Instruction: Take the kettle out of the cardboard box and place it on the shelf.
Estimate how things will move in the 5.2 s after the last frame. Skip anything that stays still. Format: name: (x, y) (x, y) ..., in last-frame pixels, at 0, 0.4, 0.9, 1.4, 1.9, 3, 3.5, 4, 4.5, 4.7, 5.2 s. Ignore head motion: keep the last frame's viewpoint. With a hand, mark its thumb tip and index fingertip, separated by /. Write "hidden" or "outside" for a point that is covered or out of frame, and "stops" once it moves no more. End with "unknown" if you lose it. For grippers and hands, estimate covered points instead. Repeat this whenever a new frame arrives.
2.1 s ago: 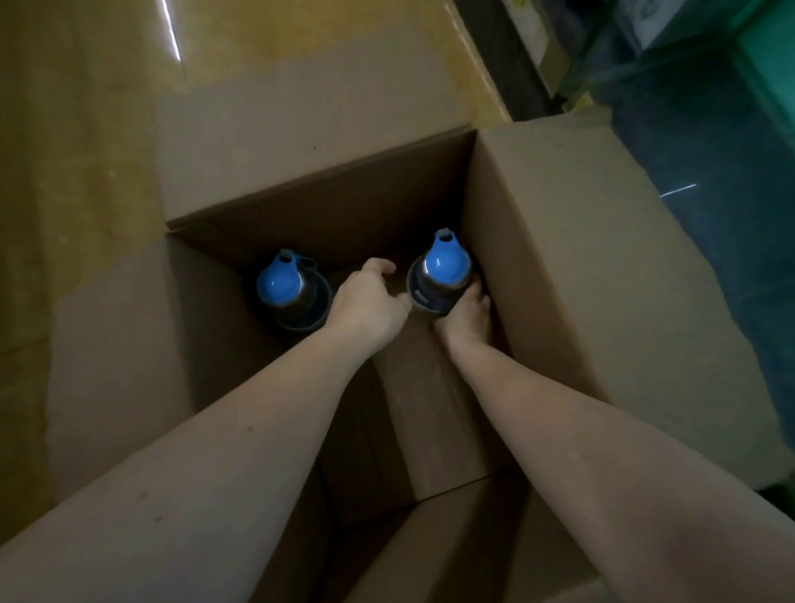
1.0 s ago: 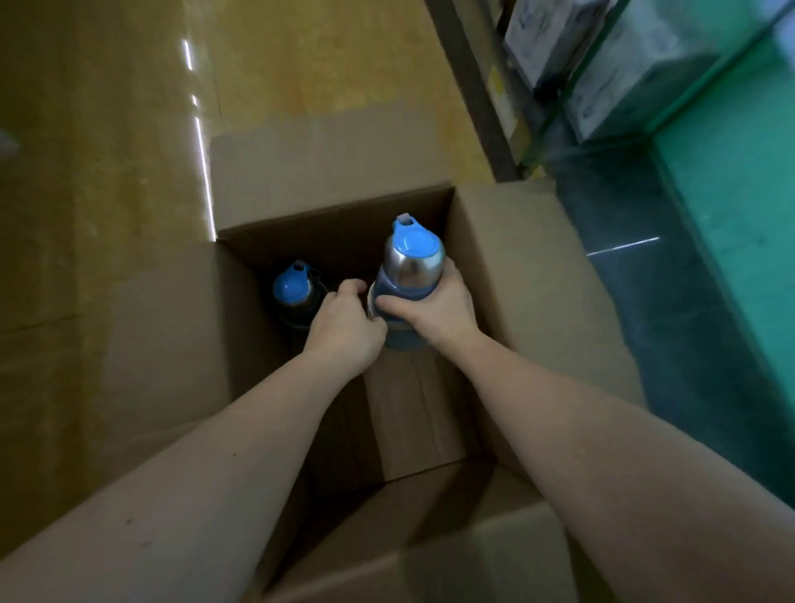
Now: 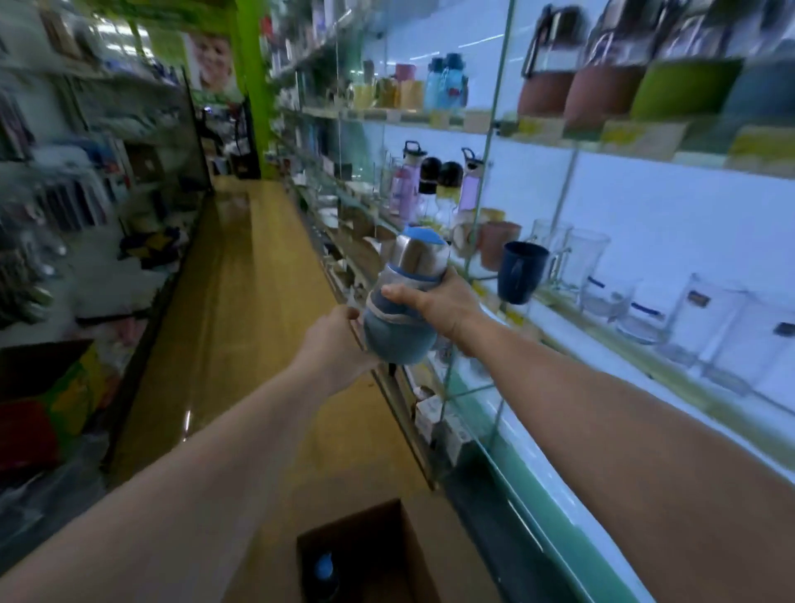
glass bottle with blue lid and blue sleeve: (407, 296) (580, 72) hidden hidden hidden outside outside outside hidden hidden hidden
left hand: (387, 354)/(362, 309) (512, 211)/(463, 148) unknown
right hand: (381, 288)/(403, 267) (523, 34)/(557, 36) unknown

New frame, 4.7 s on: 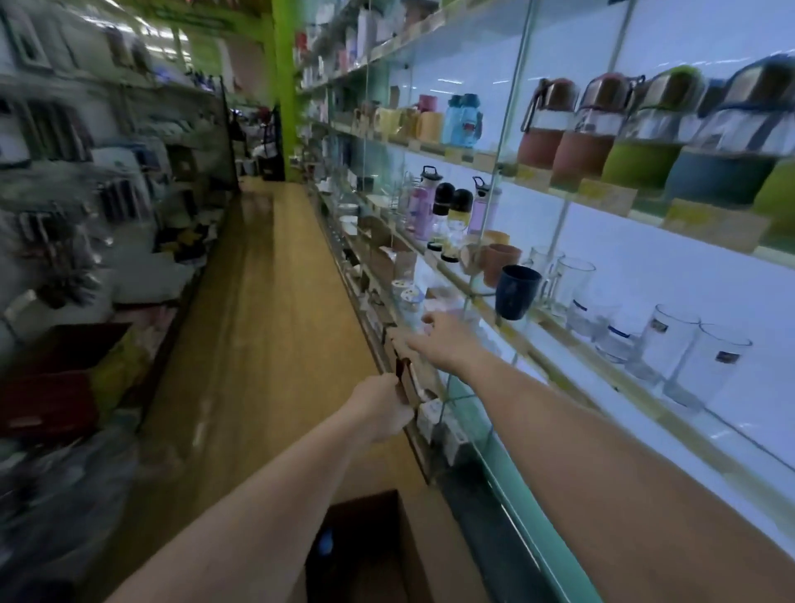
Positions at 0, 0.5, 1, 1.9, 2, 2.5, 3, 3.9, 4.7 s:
glass bottle with blue lid and blue sleeve: (325, 547) (325, 547) (325, 547) (323, 553) (322, 553) (324, 550) (352, 521) (362, 333) (535, 91)
left hand: (411, 400)/(413, 406) (390, 463)/(373, 451) (363, 528)/(351, 515) (344, 590)/(332, 574) (344, 593)/(331, 577) (340, 597)/(328, 580) (356, 565)/(339, 544) (352, 375)/(342, 350) (493, 164)/(485, 121)
right hand: (405, 335)/(420, 323) (369, 398)/(375, 386) (350, 484)/(358, 475) (325, 573)/(334, 548) (320, 572)/(331, 545) (315, 571)/(330, 546) (343, 531)/(356, 512) (346, 333)/(364, 317) (505, 74)/(547, 78)

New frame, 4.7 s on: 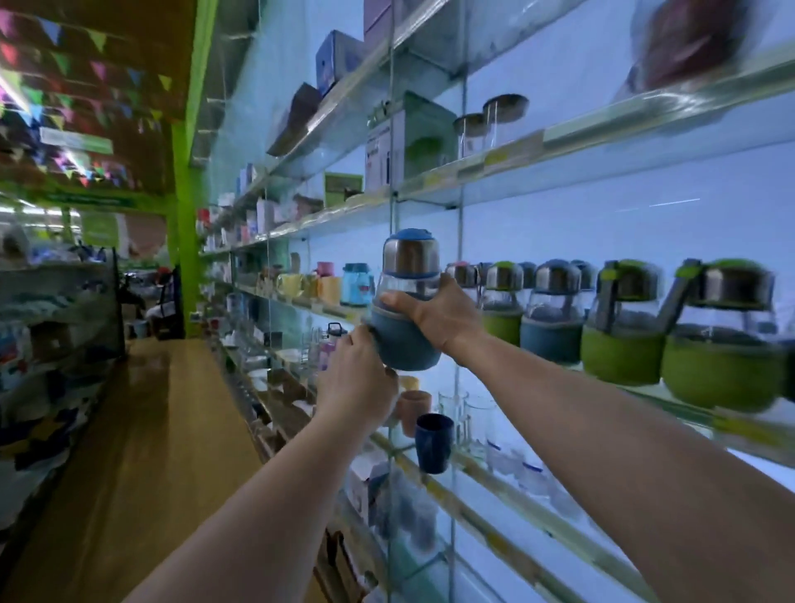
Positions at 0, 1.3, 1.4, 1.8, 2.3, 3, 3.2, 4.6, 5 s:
glass bottle with blue lid and blue sleeve: (406, 301) outside outside outside outside outside outside outside outside
left hand: (384, 361)/(371, 324) outside outside outside outside outside outside (733, 333)/(678, 283) (769, 340)/(694, 284)
right hand: (380, 294)/(414, 285) outside outside outside outside outside outside outside outside

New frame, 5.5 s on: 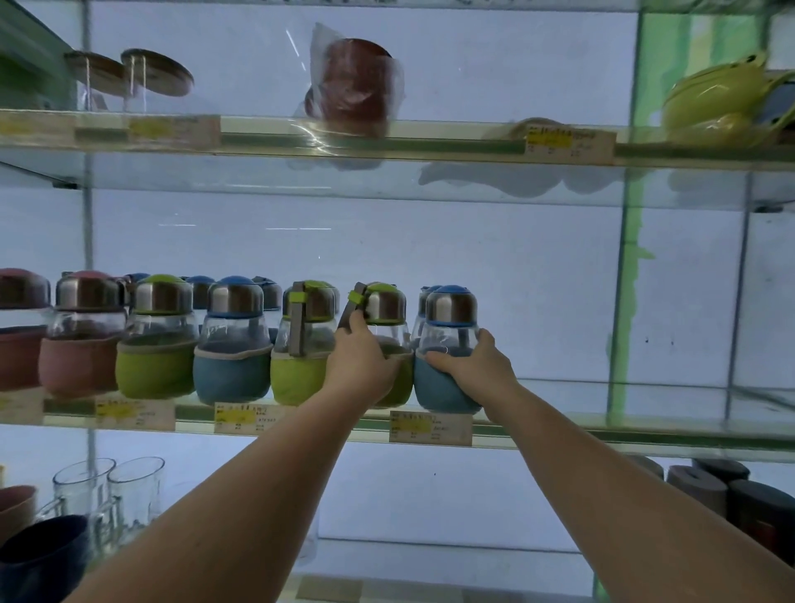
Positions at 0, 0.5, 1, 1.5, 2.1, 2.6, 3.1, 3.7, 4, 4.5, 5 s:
left hand: (401, 351)/(360, 307) (318, 332)/(281, 293) (333, 375)/(303, 324) (264, 367)/(235, 319) (180, 372)/(125, 326) (160, 364)/(136, 308) (125, 352)/(104, 302) (96, 362)/(72, 319) (85, 372)/(76, 319) (17, 356)/outside (19, 366)/(14, 328)
right hand: (426, 348)/(464, 330) (427, 335)/(478, 317) (420, 357)/(474, 331) (354, 332)/(382, 272) (207, 385)/(251, 328) (221, 374)/(261, 322) (163, 363)/(200, 305) (138, 364)/(184, 311) (136, 366)/(182, 312) (45, 372)/(83, 319) (61, 378)/(90, 311)

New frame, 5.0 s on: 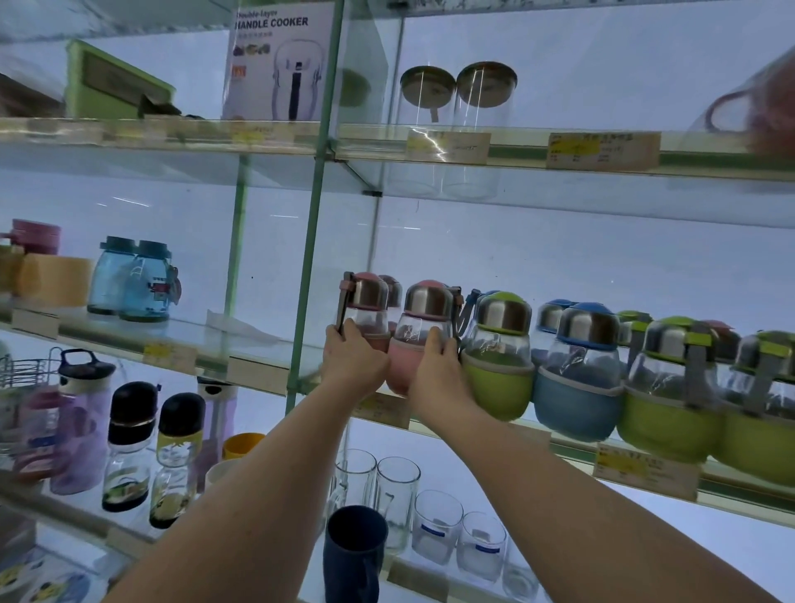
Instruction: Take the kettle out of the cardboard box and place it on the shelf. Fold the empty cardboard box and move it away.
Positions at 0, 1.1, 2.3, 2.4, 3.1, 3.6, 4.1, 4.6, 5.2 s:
left hand: (376, 368)/(354, 327) (548, 344)/(499, 315) (722, 432)/(674, 389) (719, 421)/(712, 402) outside/(781, 342) outside outside (773, 442)/(704, 401) (654, 465)/(613, 426)
right hand: (421, 386)/(434, 322) (601, 361)/(633, 352) (725, 412)/(697, 392) (759, 408)/(725, 392) outside outside outside outside outside

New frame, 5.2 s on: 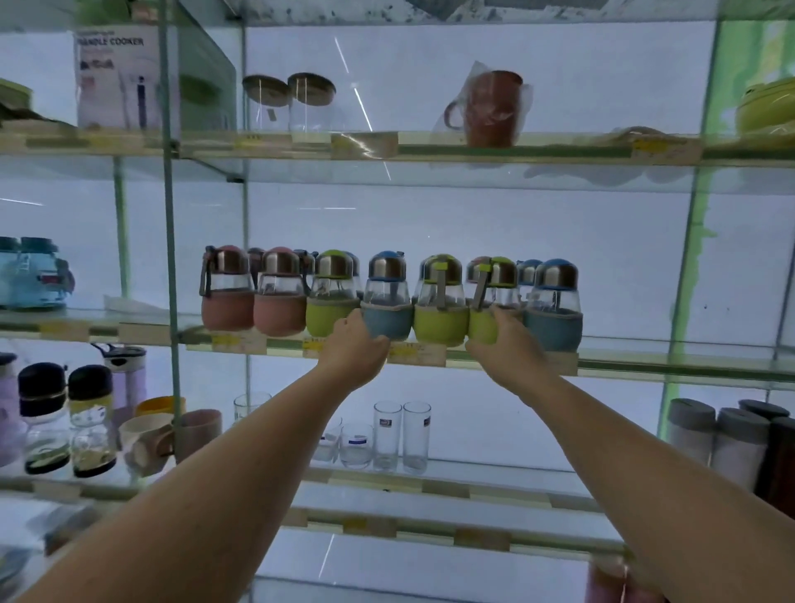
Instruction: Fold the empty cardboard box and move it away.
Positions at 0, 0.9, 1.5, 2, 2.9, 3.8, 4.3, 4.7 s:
left hand: (377, 337)/(370, 323) (270, 601)/(232, 569) outside outside outside outside outside outside
right hand: (471, 339)/(479, 311) (330, 572)/(333, 508) outside outside outside outside outside outside

